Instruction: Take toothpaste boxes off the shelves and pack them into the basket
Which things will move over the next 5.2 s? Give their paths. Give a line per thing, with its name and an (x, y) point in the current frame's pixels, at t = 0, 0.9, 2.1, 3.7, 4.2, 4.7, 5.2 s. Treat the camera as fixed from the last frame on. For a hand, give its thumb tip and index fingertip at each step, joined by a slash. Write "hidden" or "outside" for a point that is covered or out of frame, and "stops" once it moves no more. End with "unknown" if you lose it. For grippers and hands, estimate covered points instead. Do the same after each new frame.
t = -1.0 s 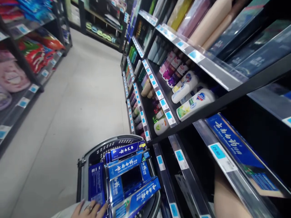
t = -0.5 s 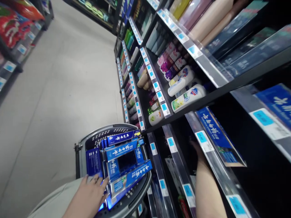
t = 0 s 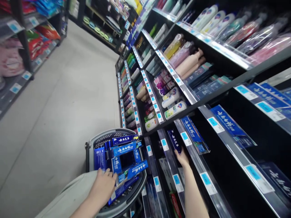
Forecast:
white toothpaste box: hidden (194, 191) outside outside outside outside outside
left hand: (113, 185)/(117, 175) (113, 183)/(115, 175) (143, 215)/(145, 203) outside/(145, 212) (147, 212)/(149, 209) (129, 178)/(141, 190) (138, 183)/(149, 203)
right hand: (178, 149)/(181, 147) (184, 178)/(188, 174) outside unknown

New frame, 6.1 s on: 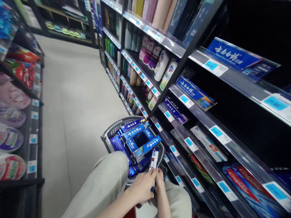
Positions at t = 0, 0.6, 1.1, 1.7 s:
white toothpaste box: (154, 167) (146, 158) (148, 159) (149, 160)
left hand: (149, 190)/(157, 170) (138, 170)/(139, 161) (138, 172)/(140, 164) (143, 174)/(144, 166)

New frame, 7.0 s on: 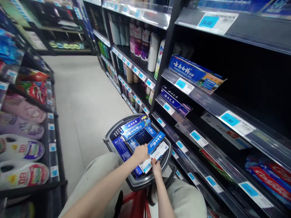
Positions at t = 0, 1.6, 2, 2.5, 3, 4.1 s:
white toothpaste box: (225, 131) (225, 131) (225, 131) (225, 131) (225, 131) (216, 127)
right hand: (152, 159)/(152, 160) (151, 159)/(151, 160) (152, 158)/(156, 155) (155, 157)/(159, 153) (154, 159)/(159, 156) (221, 136)/(233, 131)

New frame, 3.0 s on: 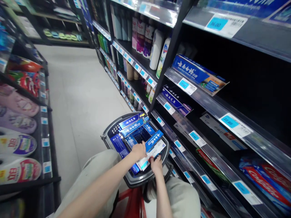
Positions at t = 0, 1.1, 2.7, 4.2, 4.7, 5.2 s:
white toothpaste box: (223, 132) (215, 129) (215, 129) (152, 183) (167, 191) (165, 183)
left hand: (147, 156)/(144, 144) (147, 157)/(148, 144) (127, 131)/(126, 128) (131, 191)/(143, 179) outside/(155, 189) (150, 214)/(152, 187)
right hand: (152, 157)/(157, 155) (220, 138)/(231, 133) (219, 138)/(231, 134) (175, 168)/(174, 166) (195, 178)/(183, 163) (188, 176)/(181, 169)

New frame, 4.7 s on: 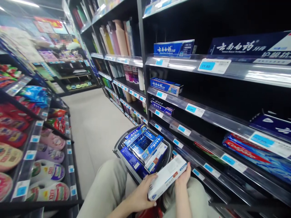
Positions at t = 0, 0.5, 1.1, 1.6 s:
white toothpaste box: (167, 177) (164, 169) (160, 166) (156, 157)
left hand: (154, 207)/(157, 177) (153, 191)/(154, 175) unknown
right hand: (188, 162)/(178, 154) (180, 160)/(176, 158) (162, 159)/(165, 160) (158, 151)/(162, 152)

